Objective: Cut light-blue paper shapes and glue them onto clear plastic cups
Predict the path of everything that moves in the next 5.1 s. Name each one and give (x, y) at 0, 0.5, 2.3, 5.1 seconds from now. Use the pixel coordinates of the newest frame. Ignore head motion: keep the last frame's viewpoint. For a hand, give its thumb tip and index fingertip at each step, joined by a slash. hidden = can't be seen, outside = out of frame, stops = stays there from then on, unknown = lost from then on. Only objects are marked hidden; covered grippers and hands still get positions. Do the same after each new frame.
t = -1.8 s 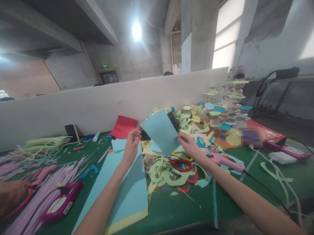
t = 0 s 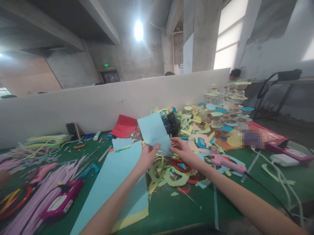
red-handled scissors: (177, 161) (177, 161) (177, 154) hidden
light-blue paper sheet: (154, 133) (149, 129) (143, 125) (164, 133)
left hand: (161, 142)/(159, 141) (148, 136)/(148, 135) (144, 136)/(143, 137) (162, 144)/(158, 152)
right hand: (170, 147)/(169, 142) (175, 152)/(176, 153) (172, 153)/(178, 155) unknown

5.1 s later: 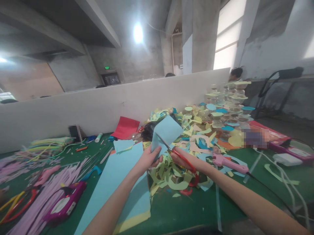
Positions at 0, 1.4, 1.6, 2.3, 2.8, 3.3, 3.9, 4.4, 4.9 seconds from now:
red-handled scissors: hidden (178, 154) (180, 156) (181, 164) stops
light-blue paper sheet: (164, 134) (160, 144) (159, 144) (170, 150) (165, 147) (164, 146) (155, 142) (160, 145) (166, 151)
small light-blue paper piece: hidden (183, 144) (183, 144) (183, 144) (183, 144) (180, 142) (171, 141) (173, 146) (170, 150)
left hand: (163, 146)/(159, 153) (165, 149)/(163, 150) (167, 151)/(163, 148) (172, 160)/(168, 157) (164, 150)/(161, 155) (162, 148)/(161, 145) (159, 146)/(156, 141) (164, 148)/(162, 142) (163, 150)/(164, 146)

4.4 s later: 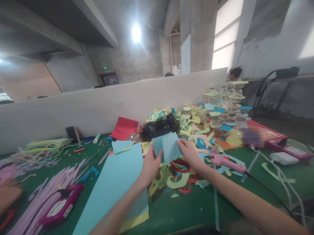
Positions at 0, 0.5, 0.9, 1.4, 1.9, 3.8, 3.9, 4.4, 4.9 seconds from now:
light-blue paper sheet: (158, 146) (164, 151) (167, 149) (132, 133) (122, 145) stops
light-blue paper sheet: (161, 148) (161, 148) (161, 148) (161, 148) (161, 148) (161, 148) (161, 148) (165, 143) (167, 136)
small light-blue paper piece: (171, 147) (168, 151) (168, 149) (132, 133) (123, 145) hidden hidden hidden hidden
left hand: (163, 149)/(160, 142) (161, 150)/(162, 146) (170, 156)/(166, 150) (128, 137)/(128, 138) (119, 146)/(115, 146) (133, 142)/(134, 142) (133, 142)/(134, 142) (136, 139)/(137, 138) (154, 146)/(151, 138)
right hand: (177, 140)/(180, 146) (173, 143)/(173, 147) (174, 143)/(174, 146) (172, 146)/(173, 149) (170, 150)/(170, 152) (175, 149)/(176, 150) (175, 148)/(175, 150) (176, 140)/(169, 137) (173, 143)/(169, 136)

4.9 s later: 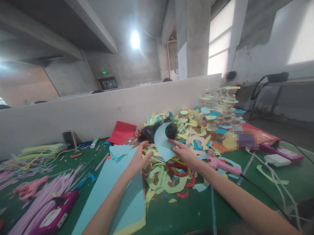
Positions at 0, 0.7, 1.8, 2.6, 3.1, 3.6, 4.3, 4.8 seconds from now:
light-blue paper sheet: (163, 141) (149, 144) (154, 140) (153, 141) (157, 146) (157, 145) (156, 143) (156, 143)
left hand: (152, 151)/(149, 142) (152, 148)/(149, 155) (159, 150)/(158, 155) (161, 155)/(157, 160) (160, 155)/(158, 160) (160, 154)/(159, 164) stops
right hand: (171, 147)/(167, 140) (165, 164)/(158, 152) (167, 149)/(167, 151) (166, 150)/(166, 151) (167, 148)/(166, 152) (168, 147)/(169, 153) stops

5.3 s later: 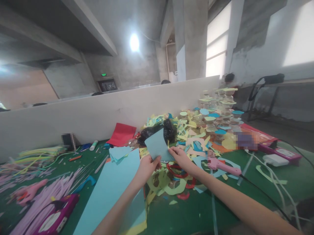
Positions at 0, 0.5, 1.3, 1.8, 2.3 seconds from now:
light-blue paper sheet: (158, 146) (156, 144) (153, 144) (146, 140) (147, 136)
left hand: (161, 156)/(160, 168) (156, 150)/(158, 162) (162, 154)/(161, 169) (156, 149)/(156, 162) (149, 146)/(147, 154)
right hand: (169, 149)/(171, 156) (163, 155)/(162, 156) (163, 157)/(166, 165) (169, 146)/(171, 153) (166, 152)/(165, 160)

